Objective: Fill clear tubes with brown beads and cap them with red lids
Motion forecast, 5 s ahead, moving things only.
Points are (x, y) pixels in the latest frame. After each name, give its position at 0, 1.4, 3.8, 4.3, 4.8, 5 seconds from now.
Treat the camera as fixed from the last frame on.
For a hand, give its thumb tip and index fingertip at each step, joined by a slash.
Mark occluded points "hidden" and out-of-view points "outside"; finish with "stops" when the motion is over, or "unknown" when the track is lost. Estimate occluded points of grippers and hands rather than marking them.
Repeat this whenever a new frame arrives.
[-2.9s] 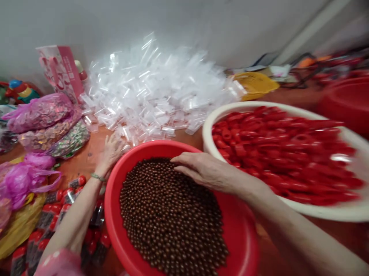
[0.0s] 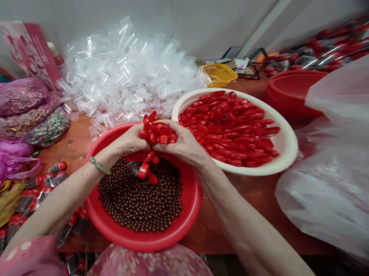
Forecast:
white basin of red lids: (234, 130) (234, 130) (251, 33) (209, 35) (188, 48) (192, 43)
handful of red lids: (156, 133) (152, 169) (148, 167) stops
right hand: (153, 145)/(153, 124) (165, 165)/(154, 148) outside/(340, 53) (199, 108)/(202, 102) (197, 109)/(200, 104) (200, 106)/(203, 101)

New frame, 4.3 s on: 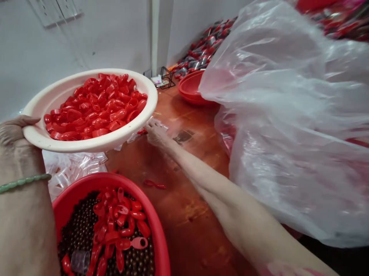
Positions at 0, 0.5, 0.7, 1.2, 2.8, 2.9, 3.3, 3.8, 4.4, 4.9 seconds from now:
white basin of red lids: (91, 110) (86, 118) (85, 115) (114, 112) (156, 168) stops
handful of red lids: (115, 225) (115, 225) (115, 225) (115, 225) (115, 225) (115, 225) (106, 226) (110, 221) stops
clear tube: (81, 261) (81, 261) (81, 261) (81, 261) (81, 261) (81, 261) (68, 258) (50, 253) (41, 254) (47, 252)
left hand: (42, 114)/(55, 111) (43, 125)/(35, 117) (46, 126)/(37, 114) (68, 118)/(67, 105) (78, 195)/(80, 204) (71, 240)/(76, 237) (87, 269)/(94, 261) (55, 259)/(60, 240) (47, 257)/(47, 235) (52, 255)/(54, 235)
right hand: (141, 136)/(142, 129) (142, 135)/(143, 129) (142, 132)/(143, 127) (143, 189)/(139, 184) (108, 227)/(122, 221) (106, 217)/(121, 215) (96, 261)/(100, 250) (119, 239)/(123, 243) outside outside

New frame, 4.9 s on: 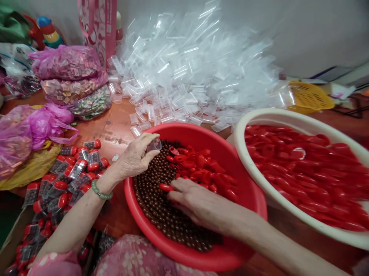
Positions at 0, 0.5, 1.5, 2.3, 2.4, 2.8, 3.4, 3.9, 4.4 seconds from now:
clear tube: (153, 145) (164, 162) hidden (156, 180) (157, 182) (158, 179) (156, 176) (154, 179) (153, 179)
left hand: (156, 150)/(163, 138) (175, 176)/(172, 156) (142, 157)/(143, 146) (167, 191)/(162, 160) (173, 190)/(169, 163) (169, 187)/(171, 164) (167, 181)/(167, 166) (166, 185)/(165, 179) (166, 187)/(164, 180)
right hand: (179, 198)/(173, 203) (173, 181)/(168, 160) (156, 168)/(147, 169) (157, 195)/(147, 177) (158, 194)/(148, 178) (162, 190)/(157, 172) (160, 183)/(157, 171) (159, 187)/(167, 178) (156, 190)/(170, 184)

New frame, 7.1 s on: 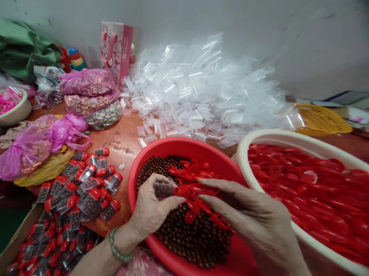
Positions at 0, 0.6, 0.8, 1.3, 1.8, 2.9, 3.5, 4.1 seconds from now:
clear tube: (164, 190) (167, 192) (162, 188) (159, 189) (158, 188) (159, 187) (165, 195) (168, 198)
red lid: (193, 190) (192, 186) (193, 185) (175, 189) (170, 190) (174, 194) (176, 184) (170, 190)
left hand: (188, 199)/(173, 188) (190, 204)/(179, 193) (188, 199)/(176, 188) (184, 199)/(171, 187) (184, 201)/(168, 187) (182, 198)/(170, 190) (191, 207)/(183, 201) (182, 209)/(180, 210)
right hand: (201, 193)/(198, 182) (193, 188)/(185, 177) (200, 186)/(192, 170) (180, 194)/(166, 181) (175, 197)/(162, 182) (176, 201)/(167, 190) (179, 186)/(171, 175) (175, 192)/(165, 185)

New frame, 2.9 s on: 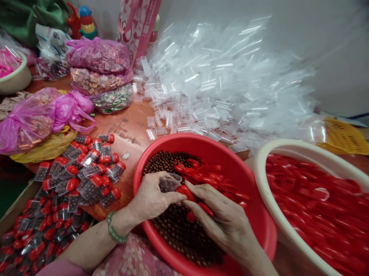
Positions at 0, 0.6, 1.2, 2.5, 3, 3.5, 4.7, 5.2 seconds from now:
clear tube: (170, 183) (178, 193) (177, 195) (174, 195) (174, 202) hidden hidden hidden
red lid: (187, 192) (196, 184) (186, 189) (179, 188) (178, 189) (135, 222) hidden hidden
left hand: (197, 199)/(181, 187) (211, 211)/(196, 202) (193, 209)/(189, 210) (206, 216)/(183, 211) (175, 173)/(189, 201) (125, 214)/(137, 229) (153, 127)/(154, 127) (141, 147)/(146, 145)
right hand: (187, 199)/(180, 187) (198, 186)/(193, 174) (190, 191)/(181, 183) (167, 204)/(175, 175) (169, 202)/(174, 174) (162, 213)/(150, 195) (189, 170)/(182, 164) (179, 176)/(177, 178)

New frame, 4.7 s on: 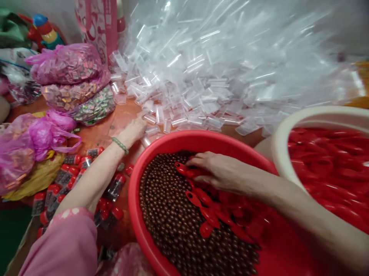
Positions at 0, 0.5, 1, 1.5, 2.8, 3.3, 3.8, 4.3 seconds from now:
clear tube: hidden hidden hidden (178, 191) (217, 218) (221, 208) (204, 197) (188, 190)
red lid: hidden hidden hidden hidden (221, 154) (254, 157) (227, 168) (206, 180)
left hand: (143, 131)/(145, 130) (133, 159)/(139, 154) unknown
right hand: (192, 173)/(183, 167) (182, 185)/(181, 186) (172, 197)/(170, 196) (179, 168)/(175, 167) (219, 161)/(209, 151) (252, 160)/(245, 146) (219, 170)/(221, 157) (213, 184)/(200, 166)

